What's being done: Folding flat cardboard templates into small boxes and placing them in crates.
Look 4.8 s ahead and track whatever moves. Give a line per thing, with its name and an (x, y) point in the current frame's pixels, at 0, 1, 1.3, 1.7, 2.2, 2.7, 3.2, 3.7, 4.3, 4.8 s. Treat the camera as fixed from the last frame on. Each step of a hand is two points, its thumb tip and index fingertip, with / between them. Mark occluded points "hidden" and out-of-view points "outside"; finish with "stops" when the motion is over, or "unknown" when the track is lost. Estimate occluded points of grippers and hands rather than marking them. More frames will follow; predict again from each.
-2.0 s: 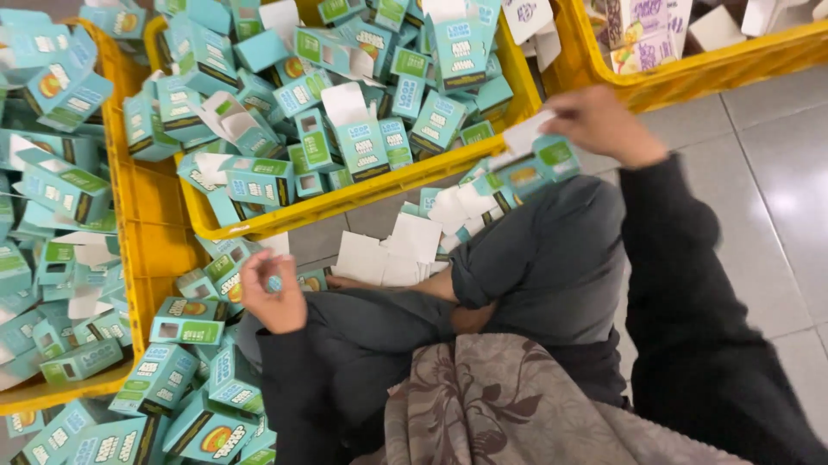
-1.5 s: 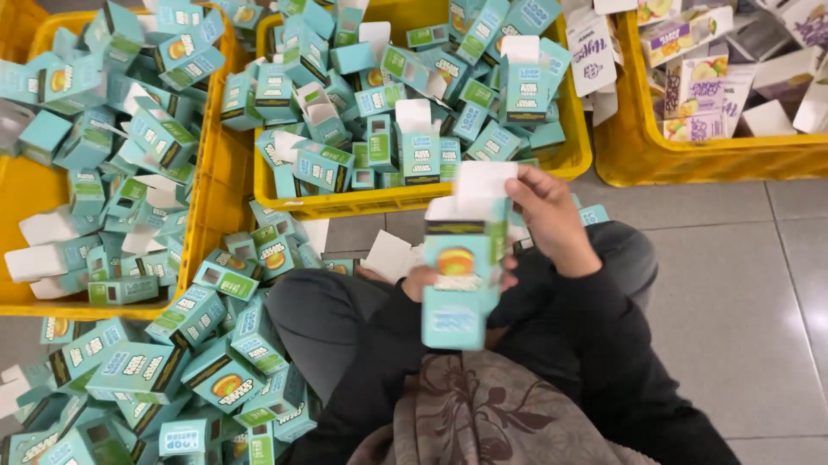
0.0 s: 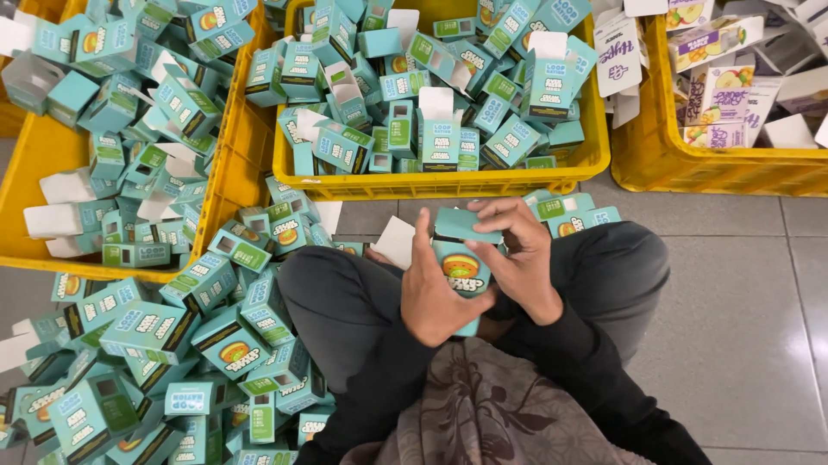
teal cracker carton: (463, 258) (469, 262) (463, 263) (455, 262) (380, 225) (387, 226) (387, 227) (408, 218) (411, 221) (422, 228)
white cardboard insert: hidden hidden hidden hidden (456, 235) (452, 243) (451, 241) (472, 204) (422, 216) hidden
left hand: (495, 286)/(421, 208) (488, 293)/(430, 215) (483, 295)/(425, 214) (478, 291)/(419, 212) (363, 208)/(392, 211) (368, 214)/(389, 220) (368, 215)/(388, 220) (384, 214)/(393, 222) (391, 215)/(389, 216) (402, 221)/(401, 220)
right hand: (467, 239)/(476, 229) (473, 241)/(459, 214) (479, 240)/(463, 223) (462, 253)/(445, 226) (471, 248)/(444, 231) (464, 271)/(453, 222) (462, 249)/(457, 231) (471, 218)/(477, 189) (425, 235)/(408, 217) (434, 236)/(433, 247)

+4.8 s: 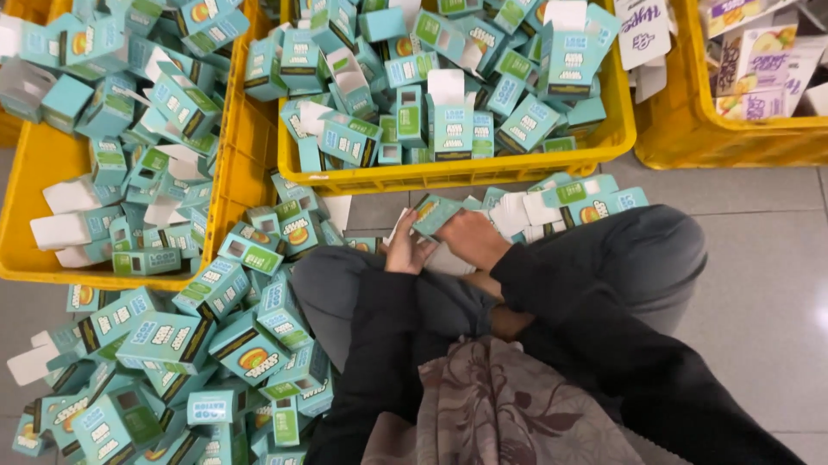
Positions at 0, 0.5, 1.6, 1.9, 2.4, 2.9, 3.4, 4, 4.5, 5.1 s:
teal cracker carton: (435, 217) (463, 181) (496, 240) (474, 225) (474, 195) (416, 192) (358, 187) (443, 202) (543, 247) (545, 271)
left hand: (413, 209)/(411, 208) (439, 171)/(446, 161) (533, 280)/(488, 218) (482, 240)/(431, 201) (485, 235)/(423, 171) (433, 218)/(382, 178) (367, 209)/(336, 179) (453, 221)/(429, 188) (550, 273)/(525, 214) (547, 281)/(532, 263)
right hand: (448, 226)/(448, 236) (475, 192)/(465, 203) (514, 250)/(504, 226) (546, 236)/(540, 211) (542, 232)/(533, 218) (540, 219)/(530, 203) (554, 216)/(532, 187) (541, 220)/(547, 184) (558, 261)/(573, 204) (547, 283)/(574, 285)

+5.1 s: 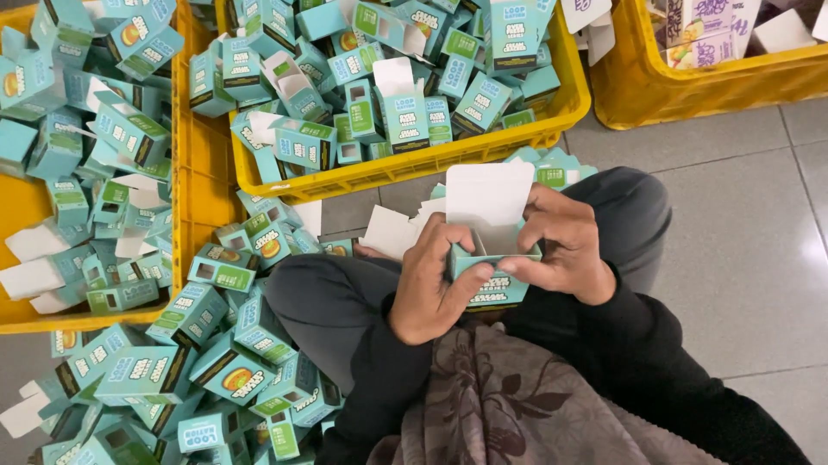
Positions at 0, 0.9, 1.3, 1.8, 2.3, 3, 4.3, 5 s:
teal cracker carton: (489, 252) (489, 248) (474, 234) (468, 230) (452, 220) (473, 228) (407, 261) (169, 333)
left hand: (485, 262)/(474, 246) (505, 271)/(443, 203) (502, 259)/(438, 194) (495, 256)/(428, 191) (488, 240)/(410, 178) (500, 254)/(430, 174) (419, 252)/(397, 229) (178, 329)/(128, 337)
right hand: (494, 263)/(524, 262) (504, 242)/(551, 256) (497, 242)/(504, 236) (473, 220)/(464, 198) (456, 224)/(440, 196) (478, 223)/(458, 202) (433, 247)/(425, 214) (521, 185)/(516, 167)

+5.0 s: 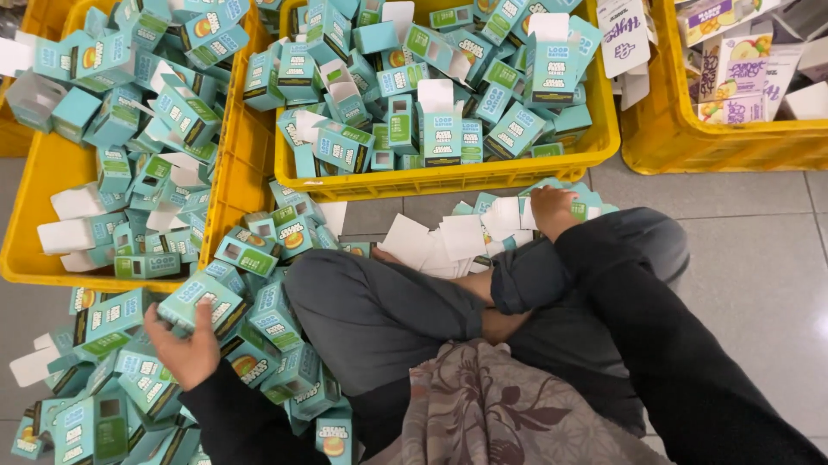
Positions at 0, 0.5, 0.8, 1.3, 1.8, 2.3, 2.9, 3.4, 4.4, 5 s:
teal cracker carton: (202, 305) (243, 269) stops
teal cracker carton: (559, 207) (563, 206) (503, 197) (496, 258) (491, 251) (486, 283) (479, 257) (483, 258) (481, 262) (380, 217)
left hand: (203, 304)/(155, 306) (199, 305)/(127, 317) (451, 286)/(397, 219) (498, 279)/(503, 245) (490, 249)/(440, 196) (475, 264)/(465, 233) (506, 285)/(434, 198) (504, 289)/(439, 202) (505, 287)/(444, 199) (359, 193)/(385, 204)
right hand: (548, 211)/(544, 193) (559, 184)/(550, 166) (546, 164)/(555, 151) (556, 195)/(527, 160) (511, 225)/(515, 175) (498, 255)/(510, 235) (509, 228)/(501, 223) (495, 227)/(487, 211) (481, 243)/(475, 219) (478, 234)/(471, 215)

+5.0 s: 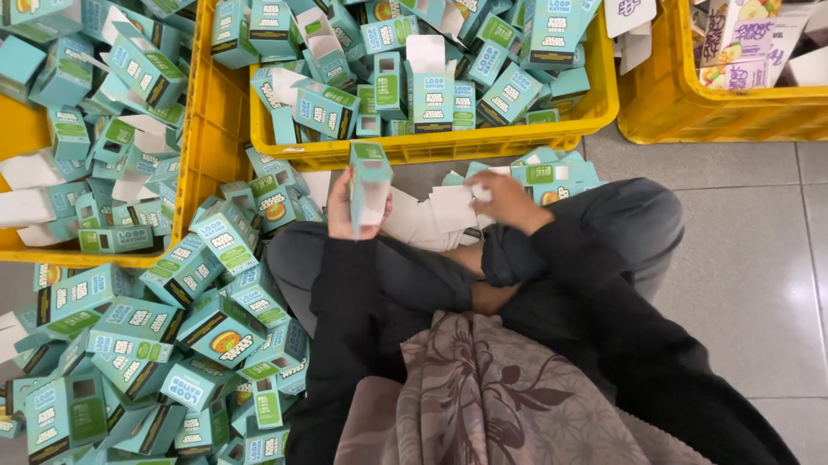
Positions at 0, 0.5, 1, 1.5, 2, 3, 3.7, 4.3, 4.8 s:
teal cracker carton: (370, 187) (379, 192) (378, 187) (388, 183) (398, 187) (402, 194) (441, 197) (476, 224) (477, 245)
white cardboard insert: (452, 207) (450, 208) (445, 204) (448, 162) hidden hidden hidden hidden hidden
left hand: (348, 162)/(375, 173) (358, 168)/(381, 181) (354, 169)/(378, 179) (363, 175)/(386, 189) (376, 176)/(395, 185) (379, 171)/(397, 186) (460, 229)/(411, 184) (490, 256)/(439, 193) (482, 243)/(461, 213)
right hand: (473, 204)/(466, 184) (462, 234)/(458, 188) (460, 213)/(453, 197) (458, 176)/(448, 143) (409, 194)/(398, 195) (399, 222)/(391, 201) (475, 217)/(478, 187) (503, 233)/(501, 194) (498, 230)/(520, 196)

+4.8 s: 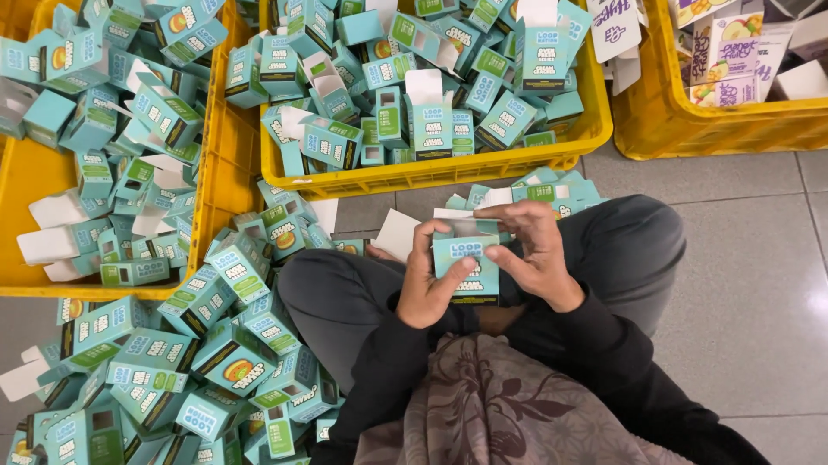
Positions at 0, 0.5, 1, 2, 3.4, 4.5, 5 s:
teal cracker carton: (466, 262) (473, 237) (474, 244) (480, 244) (209, 303) (221, 302) (221, 302)
teal cracker carton: hidden hidden hidden hidden (541, 193) (547, 185) (509, 176)
left hand: (471, 260)/(450, 232) (492, 271)/(428, 204) (492, 280)/(417, 209) (502, 281)/(424, 202) (249, 314)/(183, 321) (476, 265)/(472, 240) (461, 229)/(445, 189)
right hand: (486, 248)/(505, 215) (491, 215)/(490, 217) (481, 217)/(473, 205) (471, 238)/(458, 210) (547, 206)/(540, 186) (559, 175)/(560, 171) (541, 168)/(543, 148)

